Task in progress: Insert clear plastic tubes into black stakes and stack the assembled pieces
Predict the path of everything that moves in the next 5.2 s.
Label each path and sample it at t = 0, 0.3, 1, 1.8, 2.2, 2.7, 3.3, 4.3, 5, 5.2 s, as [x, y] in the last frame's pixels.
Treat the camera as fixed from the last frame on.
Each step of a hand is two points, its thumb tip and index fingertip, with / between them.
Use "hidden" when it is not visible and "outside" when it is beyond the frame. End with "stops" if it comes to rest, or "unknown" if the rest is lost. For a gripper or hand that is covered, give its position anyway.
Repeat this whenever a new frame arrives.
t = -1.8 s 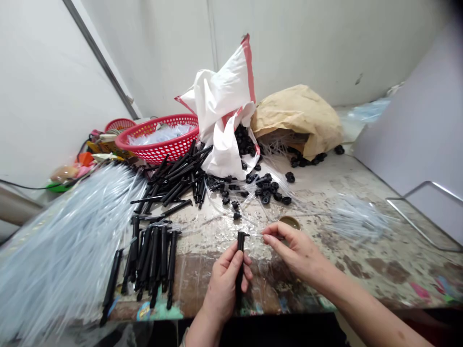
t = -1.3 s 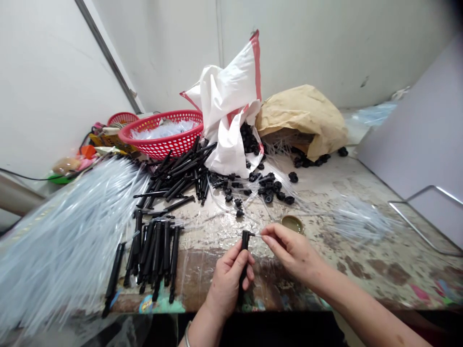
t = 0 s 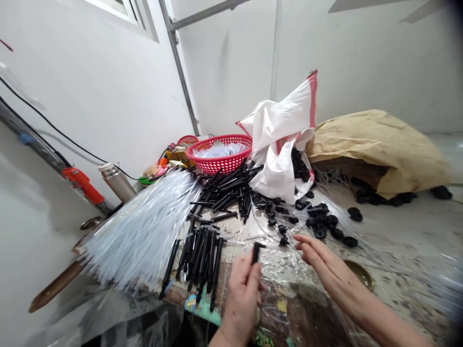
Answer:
black plastic stake: [251, 278] [184, 253] [184, 246] hidden hidden hidden hidden hidden hidden hidden
black plastic stake: [224, 216] [224, 216] [248, 207] [291, 276] [291, 281] [290, 290] [289, 297] [284, 293] [284, 298] [279, 294]
clear plastic tube: [276, 248] [202, 225] hidden hidden hidden hidden hidden hidden hidden hidden
clear plastic tube: hidden hidden hidden hidden [432, 254] [389, 247] [359, 264] [312, 265] [305, 266] [301, 263]
left hand: [256, 266]/[257, 250] [188, 237]/[184, 229] [187, 223]/[182, 217] [306, 272]/[288, 252] [302, 272]/[291, 259] [301, 273]/[293, 260] [300, 276]/[296, 261] [290, 272]/[295, 264] [295, 275]/[301, 276] [284, 271]/[285, 259]
right hand: [300, 248]/[290, 241] [240, 223]/[234, 223] [255, 207]/[255, 206] [446, 255]/[433, 258] [435, 257]/[429, 258] [400, 253]/[383, 252] [367, 266]/[363, 273] [318, 267]/[315, 271] [305, 267]/[304, 281] [303, 265]/[296, 260]

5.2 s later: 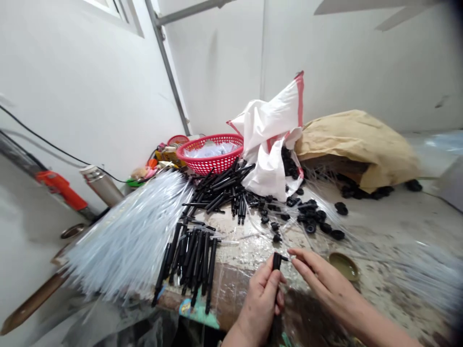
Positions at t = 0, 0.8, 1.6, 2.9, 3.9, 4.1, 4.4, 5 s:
black plastic stake: [273, 291] [178, 255] hidden hidden hidden hidden hidden hidden
black plastic stake: hidden [231, 203] [246, 230] [279, 281] [277, 291] stops
clear plastic tube: [293, 259] [196, 230] hidden hidden hidden hidden hidden hidden
clear plastic tube: hidden hidden hidden [406, 243] [335, 257] [305, 263] [297, 260] [294, 262]
left hand: [277, 269]/[278, 256] [185, 234]/[181, 228] [250, 238]/[251, 233] [284, 259]/[283, 257] [280, 265]/[284, 262] [278, 264]/[282, 260] [277, 264]/[284, 260] [281, 265]/[289, 266]
right hand: [295, 261]/[288, 256] [229, 212]/[233, 212] [270, 239]/[274, 252] [407, 243]/[406, 244] [338, 258]/[332, 261] [312, 262]/[307, 271] [300, 259]/[299, 268] [295, 263]/[293, 274]

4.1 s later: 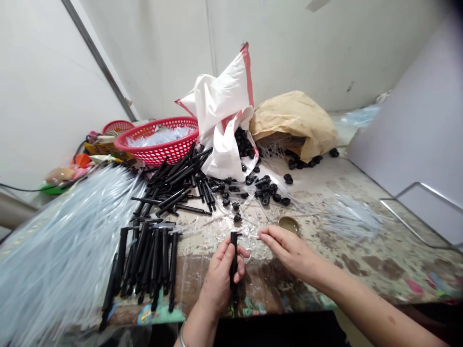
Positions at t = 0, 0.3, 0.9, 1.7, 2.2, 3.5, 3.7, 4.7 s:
black plastic stake: [234, 270] [234, 270] [233, 271] [191, 269] [117, 268] hidden hidden hidden
black plastic stake: [192, 209] [192, 209] [192, 209] [192, 209] [189, 213] [227, 252] [226, 258] [225, 264]
clear plastic tube: [258, 237] [251, 236] [250, 238] [211, 227] [141, 230] hidden hidden hidden
clear plastic tube: hidden hidden hidden hidden hidden [332, 203] [326, 198] [289, 221]
left hand: [234, 245]/[240, 239] [234, 245]/[241, 239] [237, 246]/[245, 243] [192, 250]/[194, 233] [115, 239]/[117, 232] [234, 237]/[230, 230] [230, 237]/[229, 231] [230, 244]/[231, 234]
right hand: [262, 235]/[260, 243] [254, 235]/[253, 243] [250, 239]/[250, 250] [242, 241]/[238, 240] [196, 218]/[195, 220] [329, 203]/[331, 207] [325, 197]/[324, 201] [291, 218]/[291, 224]

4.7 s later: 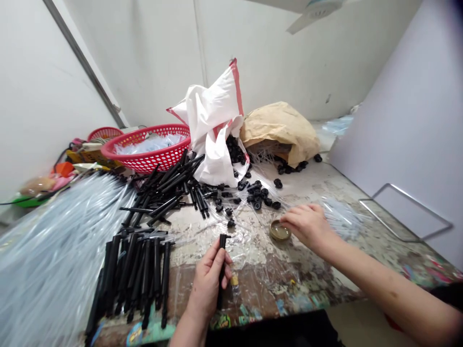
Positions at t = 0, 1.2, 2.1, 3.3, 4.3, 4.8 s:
black plastic stake: [221, 272] [218, 271] [213, 278] [87, 293] hidden hidden
black plastic stake: hidden hidden hidden [168, 209] [219, 261] [219, 266]
clear plastic tube: [281, 225] [233, 240] [228, 243] hidden hidden hidden
left hand: [225, 250]/[226, 240] [220, 250]/[227, 249] [213, 256]/[223, 266] [86, 263]/[77, 252] [228, 248]/[223, 248] unknown
right hand: [283, 222]/[282, 227] [234, 241]/[234, 251] [228, 244]/[227, 247] [172, 218]/[174, 218] [320, 194]/[317, 194] unknown

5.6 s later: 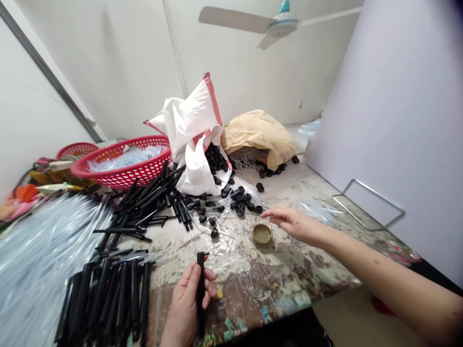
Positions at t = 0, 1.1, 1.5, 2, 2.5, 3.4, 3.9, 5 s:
black plastic stake: [200, 293] [199, 297] [199, 298] [201, 298] [189, 300] [94, 303] hidden hidden
black plastic stake: hidden hidden hidden hidden hidden [178, 213] [189, 271] [194, 288]
clear plastic tube: [263, 216] [217, 256] [214, 258] [216, 259] [207, 258] hidden hidden hidden
left hand: [202, 266]/[207, 263] [201, 270]/[206, 258] [201, 273]/[206, 259] [204, 273]/[212, 261] [191, 277]/[194, 258] [108, 273]/[98, 260] [186, 253]/[188, 249] [197, 263]/[196, 250]
right hand: [271, 217]/[263, 218] [219, 256]/[218, 264] [217, 258]/[216, 265] [215, 260]/[217, 271] [209, 256]/[207, 258] [183, 222]/[188, 222] [217, 263]/[218, 276] [268, 224]/[260, 225]

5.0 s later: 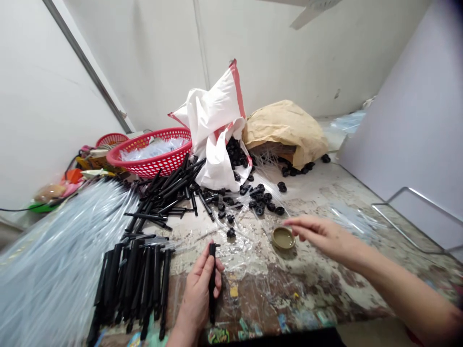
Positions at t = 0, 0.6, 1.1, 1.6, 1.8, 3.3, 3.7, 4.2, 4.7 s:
black plastic stake: [212, 282] [211, 288] [210, 284] [210, 278] [208, 274] [229, 298] [229, 301] [228, 314] [230, 314]
clear plastic tube: [285, 227] [246, 275] [269, 236] hidden hidden hidden hidden hidden hidden
clear plastic tube: hidden hidden hidden hidden hidden [288, 232] [275, 248] [247, 279] [247, 286]
round black plastic cap: hidden hidden hidden hidden hidden [239, 278] [238, 277] [238, 287] [241, 292]
left hand: [216, 259]/[214, 244] [213, 263]/[214, 249] [214, 261]/[213, 248] [215, 258]/[212, 249] [212, 258]/[212, 250] [234, 273]/[239, 269] [231, 274]/[237, 270] [228, 279]/[239, 280] [236, 282]/[241, 286]
right hand: [294, 229]/[283, 229] [249, 282]/[248, 283] [279, 250]/[272, 253] [283, 189]/[286, 190] [277, 186]/[280, 186] [299, 230]/[297, 239] [279, 247]/[277, 252] [252, 279]/[251, 282] [251, 283]/[252, 292]

